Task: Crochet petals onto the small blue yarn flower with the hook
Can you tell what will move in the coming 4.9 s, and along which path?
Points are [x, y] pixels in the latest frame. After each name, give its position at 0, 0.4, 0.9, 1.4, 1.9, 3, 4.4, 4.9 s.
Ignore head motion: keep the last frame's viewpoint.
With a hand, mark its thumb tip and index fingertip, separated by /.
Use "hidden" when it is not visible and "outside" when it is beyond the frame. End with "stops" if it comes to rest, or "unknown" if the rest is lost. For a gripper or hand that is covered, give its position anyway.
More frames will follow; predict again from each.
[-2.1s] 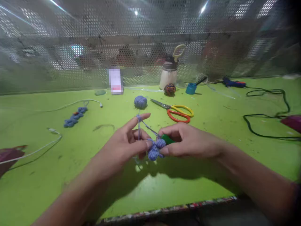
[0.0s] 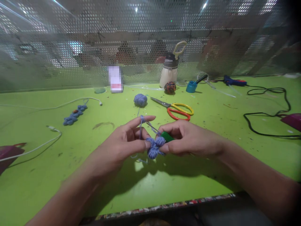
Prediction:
small blue crocheted yarn flower: [156, 147] [155, 149] [156, 150] [155, 149] [152, 144] [148, 142] [143, 138] [139, 140]
left hand: [155, 140]/[154, 118] [154, 144]/[156, 119] [154, 144]/[158, 123] [157, 148]/[159, 124] [155, 148]/[156, 120] [145, 121]/[151, 112] [145, 136]/[143, 109] [152, 139]/[140, 109]
right hand: [159, 151]/[161, 148] [161, 156]/[162, 152] [162, 156]/[163, 154] [160, 153]/[160, 154] [157, 146]/[154, 142] [152, 135]/[158, 140] [158, 135]/[147, 130] [155, 136]/[146, 131]

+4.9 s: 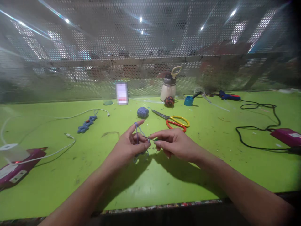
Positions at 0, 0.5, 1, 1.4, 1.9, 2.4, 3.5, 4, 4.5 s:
small blue crocheted yarn flower: [141, 148] [140, 146] [138, 148] [135, 147] [139, 152] [144, 146] [147, 156] stops
green-handled crochet hook: [158, 141] [157, 142] [160, 137] [156, 141] [156, 141] [159, 136] [162, 150] stops
left hand: [152, 146]/[143, 121] [151, 139]/[138, 117] [148, 139]/[138, 117] [144, 136]/[141, 121] [152, 146]/[145, 121] [151, 150]/[145, 122] [152, 158]/[155, 132] [151, 155]/[154, 134] [151, 156]/[156, 136]
right hand: [154, 144]/[147, 140] [150, 138]/[149, 138] [158, 138]/[152, 137] [157, 143]/[152, 142] [153, 142]/[146, 134] [159, 139]/[150, 134] [167, 150]/[154, 155] [168, 149]/[154, 155] [169, 151]/[156, 158]

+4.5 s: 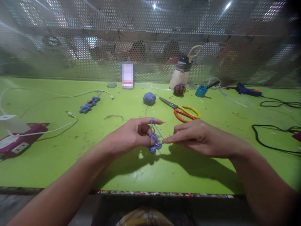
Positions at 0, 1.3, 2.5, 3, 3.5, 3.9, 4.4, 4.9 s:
small blue crocheted yarn flower: [155, 143] [154, 134] [154, 138] [154, 137] [154, 134] [153, 124] [155, 124] [150, 125]
green-handled crochet hook: [170, 141] [171, 122] [169, 137] [169, 137] [162, 133] [165, 128] [172, 126] [174, 129]
left hand: [159, 144]/[164, 124] [158, 132]/[155, 109] [158, 136]/[160, 119] [157, 135]/[160, 119] [159, 132]/[158, 116] [154, 128]/[162, 116] [158, 123]/[149, 103] [154, 121]/[153, 111]
right hand: [179, 141]/[163, 146] [172, 126]/[161, 120] [181, 137]/[162, 140] [181, 138]/[160, 140] [180, 139]/[159, 134] [161, 127]/[154, 122] [170, 128]/[158, 121] [175, 130]/[162, 124]

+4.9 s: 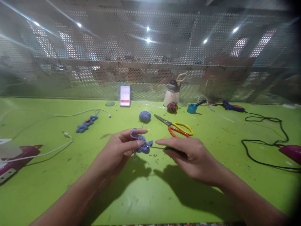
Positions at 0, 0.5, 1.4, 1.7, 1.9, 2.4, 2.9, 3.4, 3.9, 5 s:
small blue crocheted yarn flower: [144, 146] [148, 152] [146, 158] [144, 160] [144, 153] [142, 149] [142, 150] [143, 153] [145, 158] [147, 158]
green-handled crochet hook: [167, 149] [166, 150] [165, 156] [166, 158] [166, 154] [164, 154] [164, 155] [166, 156] [171, 159] [173, 160]
left hand: [148, 141]/[147, 131] [154, 151]/[155, 140] [154, 166]/[156, 132] [152, 169]/[160, 134] [157, 160]/[158, 132] [151, 156]/[156, 135] [153, 159]/[153, 126] [155, 165]/[157, 132] [153, 174]/[159, 134] [153, 175]/[163, 138]
right hand: [168, 150]/[155, 144] [163, 153]/[152, 144] [160, 159]/[155, 161] [162, 161]/[156, 163] [161, 157]/[155, 159] [159, 156]/[154, 159] [160, 156]/[156, 159] [163, 158]/[159, 160] [171, 160]/[167, 164] [170, 164]/[168, 167]

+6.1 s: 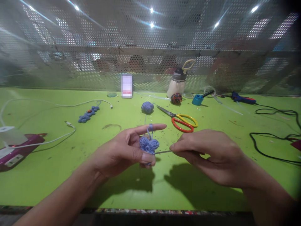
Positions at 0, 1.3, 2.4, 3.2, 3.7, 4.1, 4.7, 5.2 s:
small blue crocheted yarn flower: [149, 146] [151, 142] [150, 140] [151, 139] [149, 135] [151, 135] [147, 132] [149, 131]
green-handled crochet hook: [176, 151] [168, 143] [167, 142] [166, 140] [166, 140] [167, 145] [164, 141] [167, 148]
left hand: [158, 162]/[166, 128] [157, 141]/[159, 123] [150, 134]/[155, 121] [158, 141]/[158, 115] [157, 139]/[156, 117] [160, 140]/[155, 107] [155, 135]/[158, 111] [160, 134]/[154, 110]
right hand: [180, 153]/[175, 159] [164, 148]/[153, 140] [164, 146]/[157, 137] [165, 144]/[157, 135] [162, 144]/[154, 135] [161, 141]/[155, 131] [155, 140]/[153, 134] [159, 138]/[163, 134]

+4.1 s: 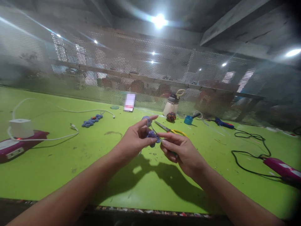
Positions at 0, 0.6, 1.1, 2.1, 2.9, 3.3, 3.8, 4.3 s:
small blue crocheted yarn flower: [153, 137] [149, 136] [151, 135] [151, 137] [152, 139] [153, 137] [150, 135] [154, 144]
green-handled crochet hook: [166, 146] [163, 144] [165, 148] [171, 140] [168, 143] [166, 148] [172, 140] [168, 143]
left hand: [160, 140]/[157, 116] [156, 139]/[158, 120] [161, 136]/[156, 119] [158, 137]/[156, 117] [158, 141]/[163, 129] [161, 138]/[167, 127] [154, 133]/[155, 119] [161, 144]/[159, 130]
right hand: [161, 142]/[156, 135] [156, 142]/[153, 139] [160, 139]/[162, 138] [168, 141]/[166, 140] [164, 141]/[165, 141] [161, 138]/[164, 140] [168, 142]/[167, 140] [164, 142]/[166, 142]

